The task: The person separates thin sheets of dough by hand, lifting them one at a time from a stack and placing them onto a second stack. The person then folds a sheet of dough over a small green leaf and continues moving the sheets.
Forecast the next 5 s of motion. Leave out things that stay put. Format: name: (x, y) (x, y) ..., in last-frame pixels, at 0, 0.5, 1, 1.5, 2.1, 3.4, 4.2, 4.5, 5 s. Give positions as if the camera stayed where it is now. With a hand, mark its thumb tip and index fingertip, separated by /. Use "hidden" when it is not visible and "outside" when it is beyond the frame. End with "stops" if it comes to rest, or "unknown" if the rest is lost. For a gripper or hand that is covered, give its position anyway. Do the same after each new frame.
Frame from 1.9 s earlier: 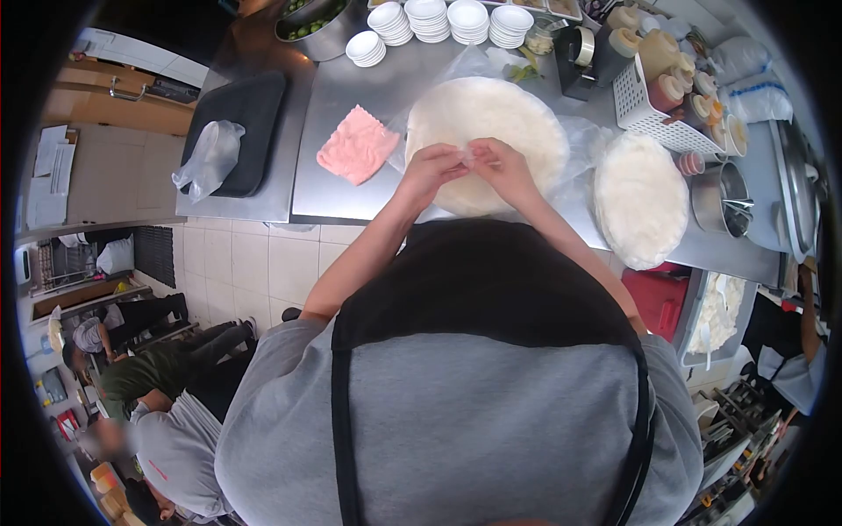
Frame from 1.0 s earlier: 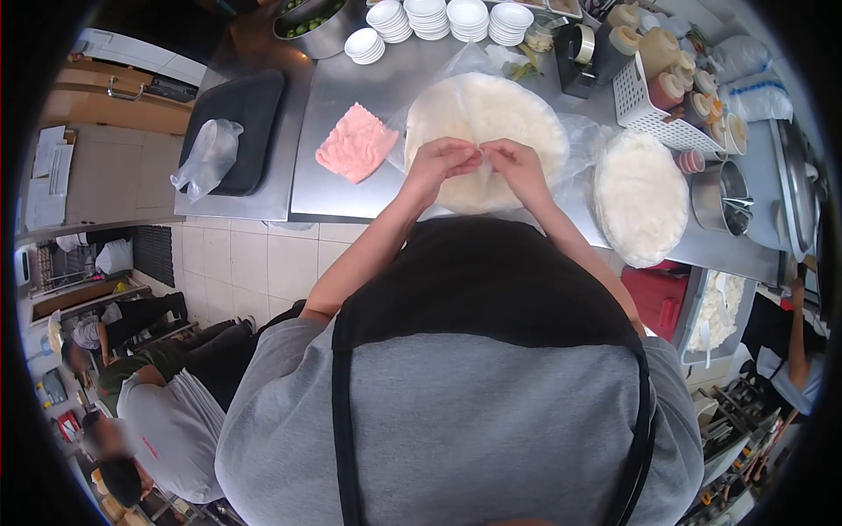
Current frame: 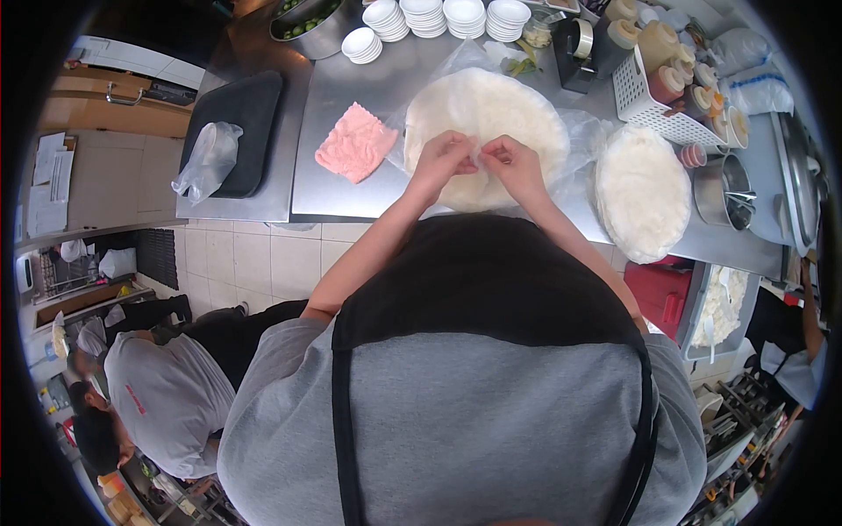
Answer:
thin translucent dough sheet: (484, 129) (485, 127) (488, 127) (493, 125) (494, 126) (495, 125) (502, 113) (510, 138) (496, 125)
thin translucent dough sheet: hidden hidden hidden hidden hidden hidden (506, 119) (514, 142) (500, 130)
left hand: (470, 140)/(472, 143) (469, 145)/(468, 139) (466, 145)/(475, 129) (474, 147)/(481, 132) (481, 150)/(480, 146) (483, 134)/(478, 135) (467, 100)/(458, 109) (487, 135)/(486, 131) (452, 75)/(449, 75)
right hand: (486, 152)/(486, 148) (488, 154)/(487, 140) (488, 151)/(490, 141) (496, 142)/(493, 144) (494, 144)/(491, 147) (505, 131)/(504, 134) (537, 115)/(535, 120) (523, 104)/(520, 105) (542, 104)/(539, 106)

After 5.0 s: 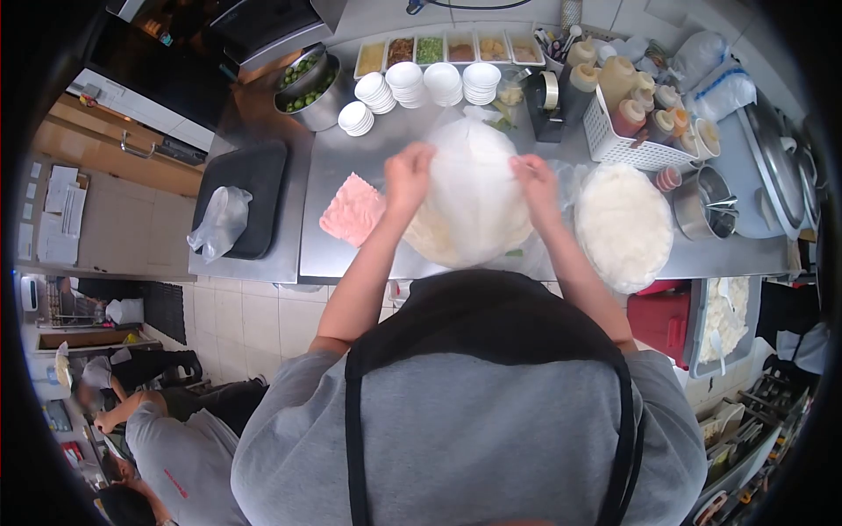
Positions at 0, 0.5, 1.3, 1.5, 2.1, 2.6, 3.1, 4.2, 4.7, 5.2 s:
thin translucent dough sheet: (472, 187) (474, 184) (460, 159) (436, 161) (459, 197) (477, 185) (475, 172) (363, 203) (365, 138) (527, 169)
thin translucent dough sheet: (476, 191) (478, 187) (466, 162) (443, 166) (465, 199) (483, 186) (485, 180) (610, 165) (498, 196) (534, 177)
left hand: (431, 146)/(429, 145) (448, 170)/(449, 166) (372, 133)/(379, 139) (388, 114)/(392, 119) (426, 170)/(437, 168) (478, 168)/(470, 161) (408, 141)/(413, 148) (316, 174)/(323, 181) (322, 93)/(337, 86) (455, 139)/(462, 124)
right hand: (511, 162)/(509, 163) (497, 166)/(495, 157) (550, 134)/(550, 146) (533, 154)/(518, 148) (492, 160)/(486, 155) (490, 146)/(493, 143) (533, 127)/(539, 138) (646, 111)/(642, 118) (466, 164)/(451, 165) (607, 165)/(587, 152)

